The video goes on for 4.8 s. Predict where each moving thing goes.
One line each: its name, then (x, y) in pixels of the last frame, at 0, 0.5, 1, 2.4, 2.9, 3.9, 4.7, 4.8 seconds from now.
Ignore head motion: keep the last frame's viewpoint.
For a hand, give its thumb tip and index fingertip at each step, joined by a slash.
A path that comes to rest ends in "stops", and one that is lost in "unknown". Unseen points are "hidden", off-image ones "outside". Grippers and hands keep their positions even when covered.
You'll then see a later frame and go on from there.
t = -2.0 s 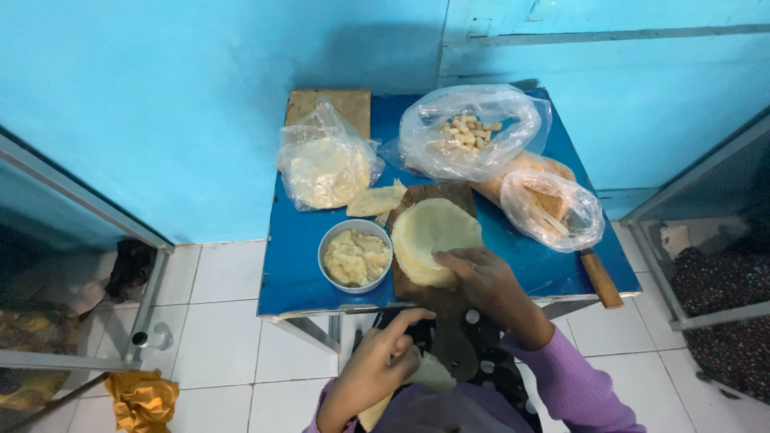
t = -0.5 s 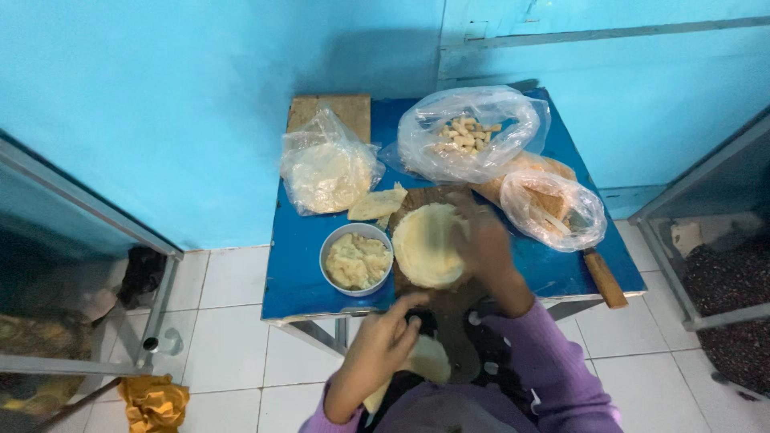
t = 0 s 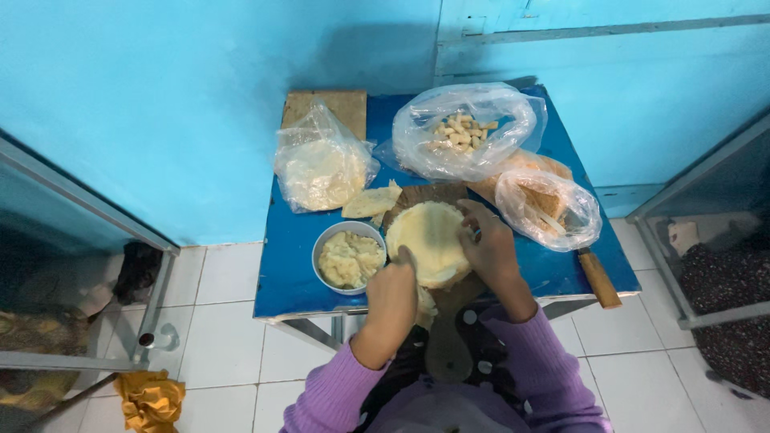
thin round pastry wrapper: (423, 307) (422, 307) (421, 309) (457, 308) (451, 316) (435, 324) (441, 331) (444, 328)
left hand: (402, 277)/(399, 249) (402, 239)/(403, 236) (399, 234)/(397, 230) (416, 311)/(404, 297) (433, 311)/(432, 297) (403, 310)/(401, 315) (429, 320)/(413, 325) (418, 318)/(405, 325)
right hand: (461, 233)/(462, 202) (459, 234)/(460, 204) (460, 234)/(467, 205) (488, 297)/(509, 265) (478, 322)/(491, 300) (478, 306)/(503, 272) (461, 308)/(470, 280) (471, 306)/(481, 280)

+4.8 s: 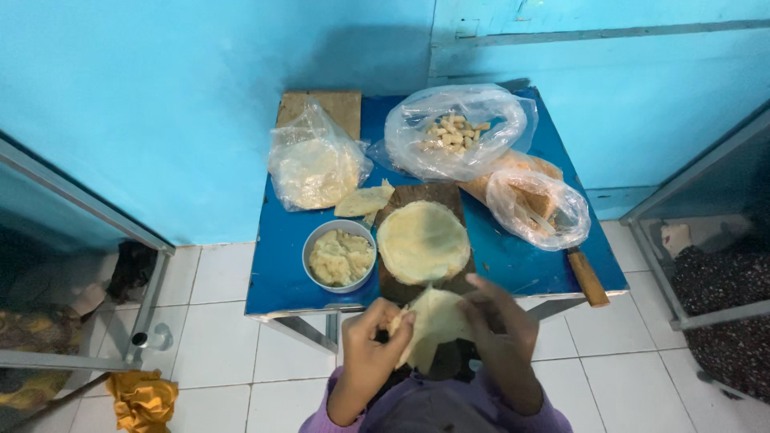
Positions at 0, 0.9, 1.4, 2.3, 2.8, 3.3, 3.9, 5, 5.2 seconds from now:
thin round pastry wrapper: (433, 325) (436, 331) (432, 313) (442, 324) (438, 338) (436, 338) (320, 302) (421, 242) (423, 242)
left hand: (410, 316)/(397, 323) (418, 311)/(411, 307) (399, 302)/(390, 293) (411, 312)/(413, 308) (430, 317)/(415, 316) (421, 329)/(415, 323) (316, 307)/(301, 304) (406, 276)/(405, 276) (402, 285)/(406, 280)
right hand: (462, 304)/(472, 279) (453, 332)/(462, 281) (465, 313)/(481, 281) (455, 314)/(460, 287) (454, 334)/(462, 305) (452, 323)/(461, 305) (540, 301)/(562, 282) (456, 260)/(449, 251) (465, 269)/(451, 257)

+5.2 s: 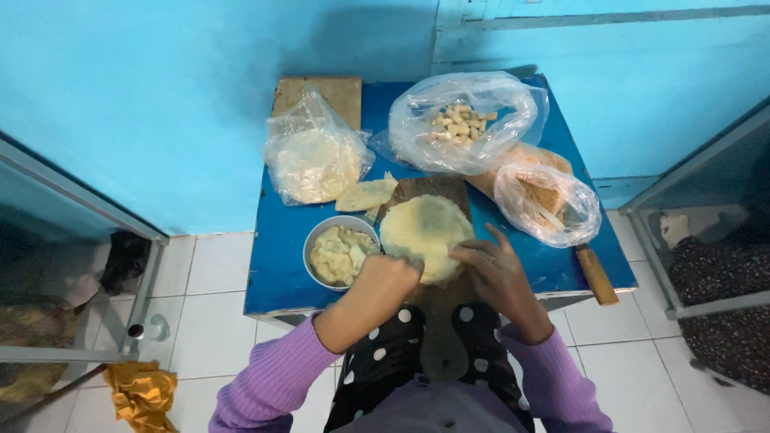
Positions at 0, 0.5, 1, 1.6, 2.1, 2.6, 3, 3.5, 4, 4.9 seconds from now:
thin round pastry wrapper: (426, 236) (429, 254) (438, 249) (424, 233) hidden hidden hidden hidden hidden hidden
left hand: (404, 280)/(408, 275) (434, 264)/(439, 241) (412, 226)/(416, 202) (451, 260)/(445, 249) (435, 233)/(428, 229) (439, 236)/(434, 228) (389, 244)/(403, 231) (420, 276)/(423, 258) (424, 291)/(414, 274) (433, 272)/(434, 244)
right hand: (468, 264)/(455, 252) (448, 299)/(458, 242) (470, 222)/(471, 184) (465, 238)/(465, 210) (453, 241)/(458, 202) (463, 241)/(473, 205) (445, 266)/(428, 234) (442, 257)/(431, 237) (456, 287)/(450, 256) (543, 259)/(566, 235)

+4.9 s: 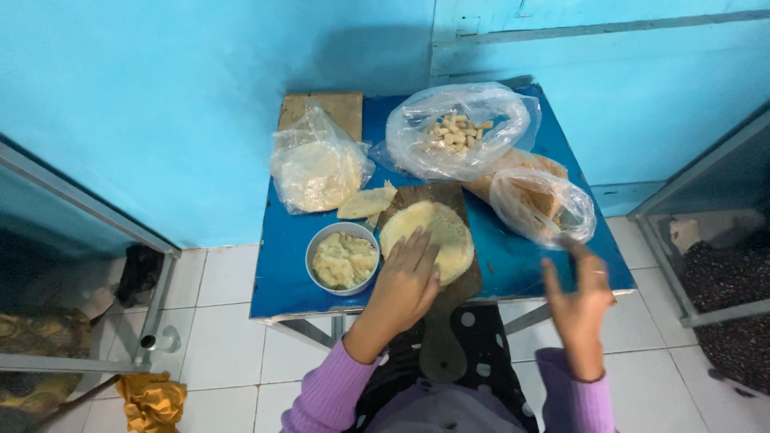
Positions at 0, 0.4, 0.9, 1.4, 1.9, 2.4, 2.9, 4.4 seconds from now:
knife with wooden handle: (580, 253) (603, 261) (576, 256) (430, 242) (428, 244) (416, 237) (424, 241) (480, 242)
left hand: (434, 277)/(435, 250) (440, 274)/(434, 241) (437, 275)/(423, 244) (435, 271)/(410, 238) (435, 272)/(407, 238) (434, 274)/(406, 241) (434, 274)/(407, 241) (438, 391)/(426, 380)
right hand: (544, 263)/(565, 239) (602, 272)/(622, 251) (580, 305)/(584, 265) (466, 276)/(452, 246) (461, 278)/(446, 249) (456, 275)/(438, 245) (461, 277)/(443, 246) (491, 275)/(508, 228)

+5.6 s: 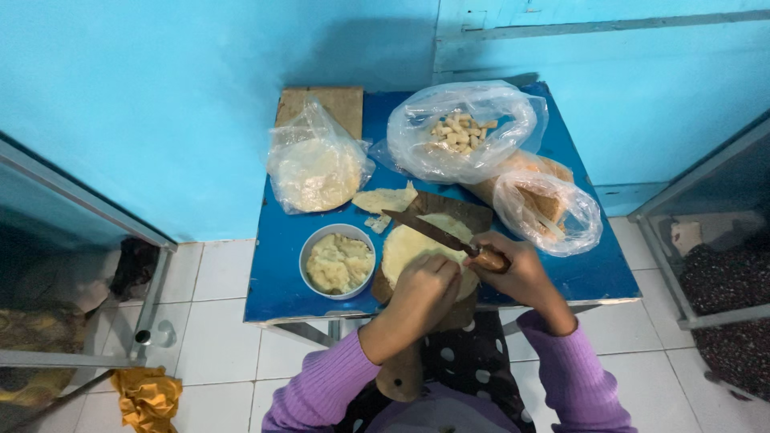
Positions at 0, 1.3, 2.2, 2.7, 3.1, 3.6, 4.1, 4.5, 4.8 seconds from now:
knife with wooden handle: (448, 239) (437, 260) (432, 254) (426, 248) (422, 246) (435, 257) (432, 257) (430, 255) (435, 263)
left hand: (456, 280)/(454, 274) (429, 274)/(410, 238) stops
right hand: (472, 270)/(473, 242) (464, 309)/(458, 266) (463, 303)/(448, 263) (460, 299)/(442, 254) (451, 295)/(440, 252) (468, 310)/(448, 263) (469, 312)/(450, 264) (470, 317)/(451, 269) (478, 320)/(458, 275)

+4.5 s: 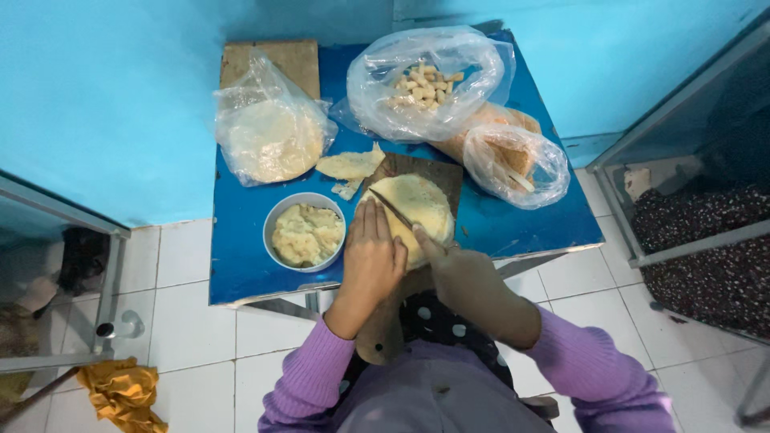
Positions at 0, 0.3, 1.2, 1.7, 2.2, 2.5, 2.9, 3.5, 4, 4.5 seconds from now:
knife with wooden handle: (403, 219) (409, 227) (421, 237) (420, 236) (428, 243) (433, 245) (434, 246) (437, 252) (436, 253) (439, 259)
left hand: (398, 241)/(376, 203) (399, 242)/(378, 204) (408, 236)/(381, 203) (410, 236)/(383, 203) (411, 236)/(381, 203) (412, 236)/(381, 202) (421, 245)/(381, 204) (428, 256)/(413, 198) stops
right hand: (446, 276)/(424, 231) (454, 279)/(431, 237) (461, 290)/(439, 245) (467, 295)/(447, 250) (469, 300)/(445, 253) (477, 299)/(450, 251) (475, 301)/(459, 256) (483, 312)/(458, 261) (483, 313)/(458, 264) (484, 322)/(461, 273)

